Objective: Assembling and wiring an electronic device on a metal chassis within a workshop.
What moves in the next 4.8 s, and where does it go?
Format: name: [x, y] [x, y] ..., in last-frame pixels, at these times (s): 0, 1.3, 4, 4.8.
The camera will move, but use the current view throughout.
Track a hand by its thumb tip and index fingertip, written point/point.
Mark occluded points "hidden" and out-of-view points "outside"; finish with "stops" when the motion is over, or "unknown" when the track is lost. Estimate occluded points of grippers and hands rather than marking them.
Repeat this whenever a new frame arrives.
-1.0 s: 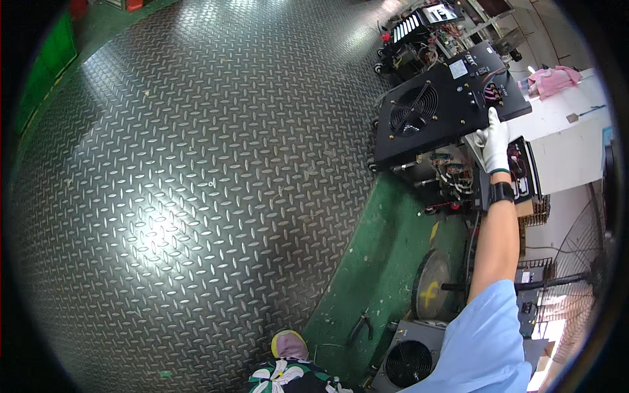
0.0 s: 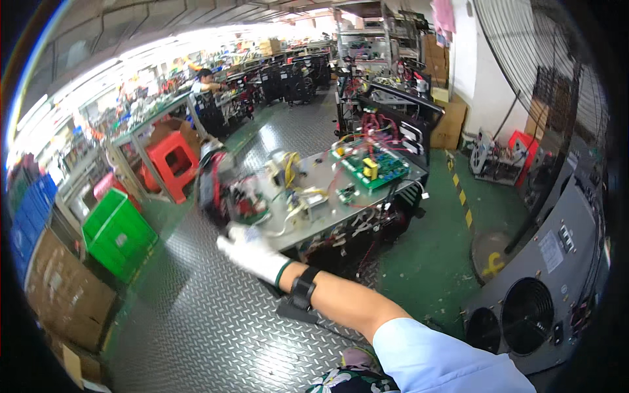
open welder chassis with yellow-wired transformers: [324, 196] [168, 320] [189, 363] [188, 365]
red and black twisted wire with white connector: hidden [227, 227] [227, 227] [307, 328]
right hand: [221, 242]/[234, 238] [254, 215]/[259, 202] [309, 282]/[300, 273] [311, 363]/[314, 375]

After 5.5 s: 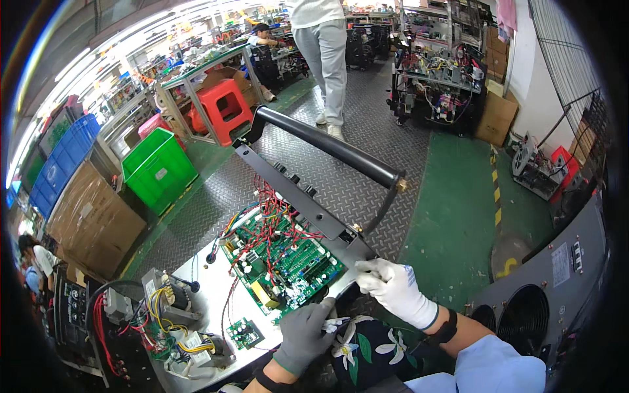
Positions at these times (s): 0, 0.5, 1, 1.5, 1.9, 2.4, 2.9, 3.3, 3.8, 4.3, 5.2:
bunch of small white plastic ties: [334, 323] [337, 321] [344, 294] [344, 306] [352, 324] [333, 319] [319, 288] [292, 323] [266, 374] [259, 382] [249, 385]
left hand: [339, 318]/[333, 301] [336, 319]/[328, 317] [339, 297]/[337, 291] [339, 310]/[337, 302] [341, 319]/[339, 297] [340, 318]/[328, 294] [334, 286]/[342, 291] [287, 328]/[285, 308] outside/[313, 386] outside outside
right hand: [364, 279]/[358, 269] [345, 283]/[347, 260] [347, 282]/[343, 246] [353, 284]/[357, 278] [360, 297]/[362, 286] [352, 290]/[343, 287] [353, 287]/[341, 279] [346, 257]/[342, 249] [333, 243]/[337, 238] [346, 244]/[347, 239] [350, 239]/[350, 234]

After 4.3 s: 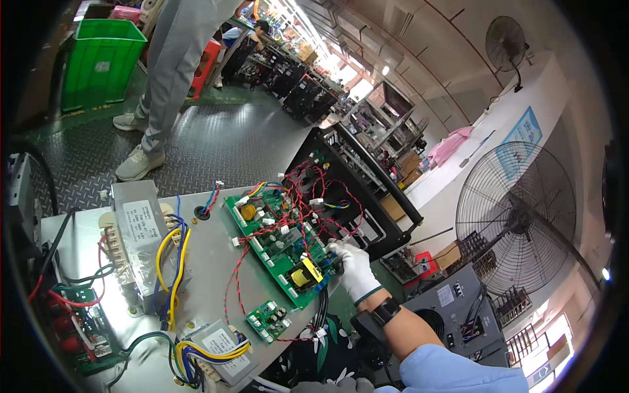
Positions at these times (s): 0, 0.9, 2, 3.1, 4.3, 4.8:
bunch of small white plastic ties: [273, 385] [275, 390] [282, 375] [308, 334] [330, 317] [293, 302]
left hand: outside/[351, 392] outside [363, 375]/[359, 367] [309, 334]/[310, 320] [317, 316]/[332, 292] [322, 288]/[323, 280]
right hand: [332, 247]/[331, 244] [329, 245]/[326, 242] [327, 246]/[317, 252] [299, 341]/[294, 312] [326, 276]/[318, 282] [335, 280]/[337, 258]

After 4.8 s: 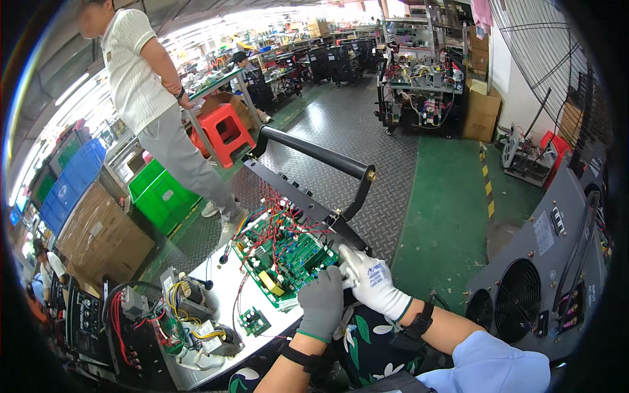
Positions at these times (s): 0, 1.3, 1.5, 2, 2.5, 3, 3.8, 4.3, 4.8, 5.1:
bunch of small white plastic ties: [290, 304] [286, 291] [293, 286] [296, 291] [348, 296] [336, 304] [344, 260] [335, 259] [327, 259] [321, 248]
left hand: [334, 282]/[331, 275] [330, 280]/[326, 270] [337, 274]/[333, 268] [337, 278]/[335, 269] [332, 295]/[329, 277] [328, 304]/[325, 285] [340, 267]/[338, 248] [332, 259]/[337, 247] [324, 264]/[325, 256] [323, 251]/[323, 250]
right hand: [349, 270]/[344, 245] [334, 254]/[333, 238] [340, 252]/[345, 240] [343, 250]/[350, 248] [339, 243]/[340, 241] [349, 239]/[346, 241] [353, 259]/[344, 253] [323, 292]/[316, 285] [314, 294]/[311, 295] [310, 287]/[305, 291]

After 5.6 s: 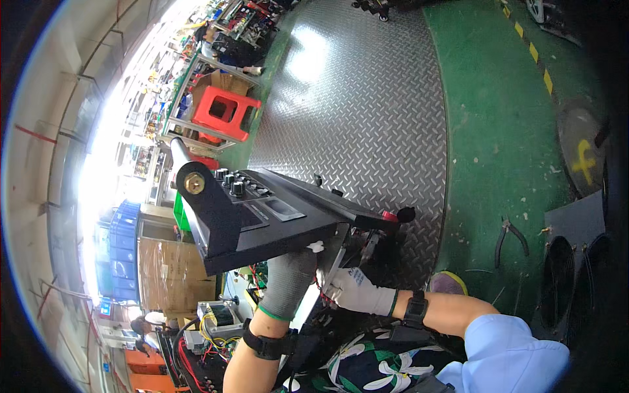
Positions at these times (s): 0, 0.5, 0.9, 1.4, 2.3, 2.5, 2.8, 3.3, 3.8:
bunch of small white plastic ties: [316, 247] [361, 245] [325, 228] [293, 297] hidden hidden hidden hidden hidden
red and black twisted wire with white connector: [320, 288] [332, 293] [344, 298] [329, 270] [339, 263] [339, 260] [343, 256] [341, 257] [351, 239]
left hand: [317, 242]/[313, 234] [343, 250]/[337, 233] [324, 240]/[319, 227] [294, 303]/[284, 279] [365, 262]/[361, 247] [365, 260]/[361, 245] [374, 261]/[371, 244] [366, 271]/[365, 251] [371, 252]/[367, 237]
right hand: [322, 286]/[319, 285] [332, 291]/[327, 279] [361, 252]/[355, 238] [316, 226]/[317, 216] [323, 218]/[324, 214] [324, 217]/[323, 211] [325, 208]/[325, 197] [331, 231]/[332, 220] [315, 203]/[321, 191]

